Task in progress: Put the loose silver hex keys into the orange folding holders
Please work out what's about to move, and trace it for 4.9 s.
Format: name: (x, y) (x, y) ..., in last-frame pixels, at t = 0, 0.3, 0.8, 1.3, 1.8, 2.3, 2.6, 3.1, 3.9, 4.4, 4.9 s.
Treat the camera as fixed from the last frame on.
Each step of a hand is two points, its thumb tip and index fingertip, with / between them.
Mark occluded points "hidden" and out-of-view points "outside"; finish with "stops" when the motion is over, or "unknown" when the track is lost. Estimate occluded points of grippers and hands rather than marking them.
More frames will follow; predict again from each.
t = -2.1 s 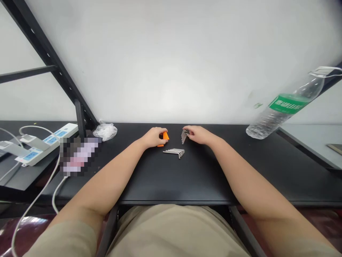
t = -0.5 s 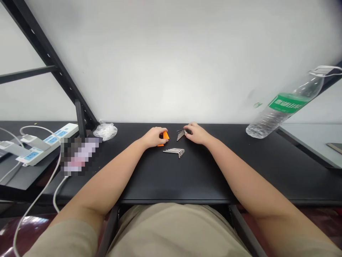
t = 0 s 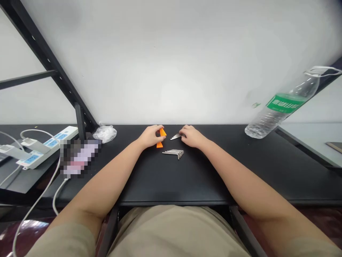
orange hex key holder: (162, 133) (157, 135) (156, 134) (156, 143) (159, 139) (160, 138) (159, 138) (161, 140) (161, 143) stops
silver hex key: (171, 154) (171, 154) (169, 154) (169, 151) (169, 142) (169, 141) (171, 140) (169, 142) (166, 148) stops
left hand: (165, 138)/(165, 130) (159, 139)/(157, 138) (158, 139)/(159, 134) (157, 149)/(161, 140) (161, 146)/(163, 135) (163, 145)/(164, 134) (163, 145)/(163, 133) (165, 146)/(165, 134) (163, 149)/(165, 140) stops
right hand: (183, 137)/(179, 135) (178, 139)/(176, 136) (179, 156)/(179, 157) (180, 152)/(180, 155) (177, 141)/(175, 143) (178, 141)/(176, 141) (180, 139)/(178, 140) (176, 141)/(173, 143) (174, 150)/(178, 150) (180, 148)/(180, 150) (178, 144)/(175, 147)

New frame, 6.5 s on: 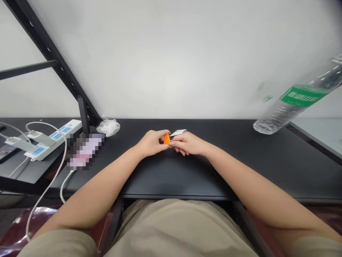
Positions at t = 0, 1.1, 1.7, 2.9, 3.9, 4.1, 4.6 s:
silver hex key: hidden (176, 143) (171, 136) hidden hidden hidden hidden
silver hex key: hidden hidden hidden (178, 141) (172, 136) stops
right hand: (171, 143)/(178, 150) (185, 145)/(185, 145) (179, 136)/(175, 139) (187, 143)/(186, 145) (180, 139)/(177, 140) (179, 137)/(175, 140) (175, 141)/(169, 141)

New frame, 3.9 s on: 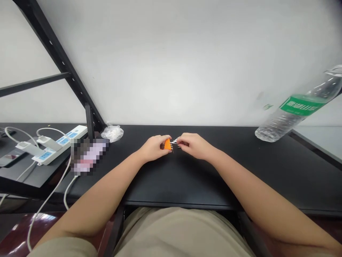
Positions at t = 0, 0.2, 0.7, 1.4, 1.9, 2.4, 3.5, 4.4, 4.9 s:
silver hex key: hidden hidden hidden hidden hidden hidden hidden (180, 150) (177, 144)
right hand: (182, 146)/(179, 147) (182, 145)/(177, 147) (178, 148)/(172, 148) (186, 147)/(186, 149) (189, 149)/(189, 151) (187, 151)/(189, 153) (182, 146)/(176, 146) (188, 154)/(188, 154) (183, 146)/(182, 147)

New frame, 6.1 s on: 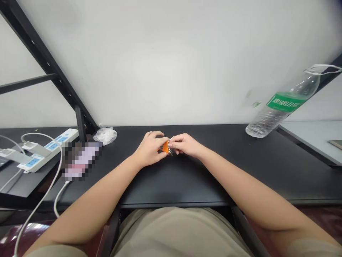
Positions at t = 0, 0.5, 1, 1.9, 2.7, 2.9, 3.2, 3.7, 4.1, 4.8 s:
orange hex key holder: (166, 147) (163, 148) (164, 149) (164, 146) (164, 147) (164, 148) (168, 150) (157, 142) (152, 137) (152, 136)
silver hex key: hidden (177, 147) (176, 146) (172, 142) (170, 143) (169, 143) (169, 144) hidden hidden hidden
left hand: (167, 152)/(170, 143) (166, 152)/(170, 140) (166, 152)/(170, 142) (165, 152)/(168, 135) (166, 152)/(167, 141) (167, 154)/(167, 143) (171, 155)/(172, 143) (160, 146)/(161, 135) (155, 139)/(153, 132) (159, 153)/(158, 144)
right hand: (169, 146)/(169, 149) (180, 144)/(181, 144) (182, 149)/(182, 149) (178, 145)/(174, 146) (177, 144)/(174, 147) (175, 144)/(171, 146) (168, 144)/(174, 141) (174, 140)/(178, 144) (189, 135)/(184, 133) (181, 146)/(180, 146)

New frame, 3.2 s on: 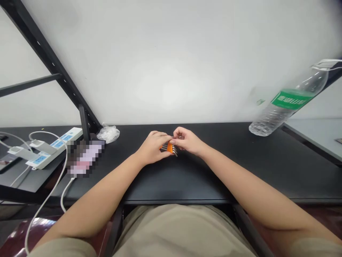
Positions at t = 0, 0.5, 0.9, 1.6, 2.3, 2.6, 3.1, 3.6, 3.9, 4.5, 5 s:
orange hex key holder: (170, 148) (159, 140) (154, 135) stops
orange hex key holder: hidden (159, 147) (159, 147) (157, 146) (162, 143) stops
silver hex key: hidden hidden hidden (174, 143) (171, 144) (170, 145) (169, 146) (170, 147) (167, 150) (168, 147) (169, 147)
silver hex key: hidden hidden hidden hidden hidden hidden hidden hidden hidden (178, 143) (171, 143)
left hand: (173, 153)/(174, 141) (162, 144)/(163, 133) (157, 137)/(156, 130) (161, 150)/(160, 142) (163, 149)/(165, 140) (162, 149)/(166, 139) (165, 149)/(168, 139) (168, 149)/(169, 137) (164, 150)/(167, 134) stops
right hand: (170, 141)/(176, 139) (176, 138)/(181, 141) (192, 133)/(186, 131) (183, 144)/(182, 144) (179, 145)/(177, 145) (179, 144)/(177, 145) (173, 146)/(172, 145) (170, 145)/(168, 140) (173, 143)/(169, 141) (185, 147)/(185, 147) (178, 146)/(173, 146)

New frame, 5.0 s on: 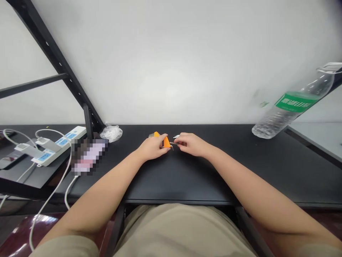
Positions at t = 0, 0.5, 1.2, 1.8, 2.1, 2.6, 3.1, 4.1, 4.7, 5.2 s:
silver hex key: hidden hidden hidden (180, 139) (180, 144) (172, 142) (171, 144) hidden hidden hidden
silver hex key: hidden hidden hidden hidden hidden hidden hidden (180, 137) (173, 142) (172, 144)
left hand: (170, 149)/(169, 137) (168, 151)/(169, 144) (170, 151)/(172, 143) (167, 147)/(169, 134) (167, 148)/(169, 134) (167, 149)/(170, 138) (166, 150)/(170, 140) (168, 150)/(170, 141) (169, 151)/(171, 142) (170, 152)/(171, 148)
right hand: (181, 146)/(176, 146) (178, 148)/(173, 149) (176, 148)/(171, 147) (184, 142)/(179, 139) (185, 146)/(186, 146) (177, 144)/(175, 146) (177, 146)/(172, 147) (187, 138)/(184, 139) (180, 144)/(178, 146) (175, 145)/(171, 148)

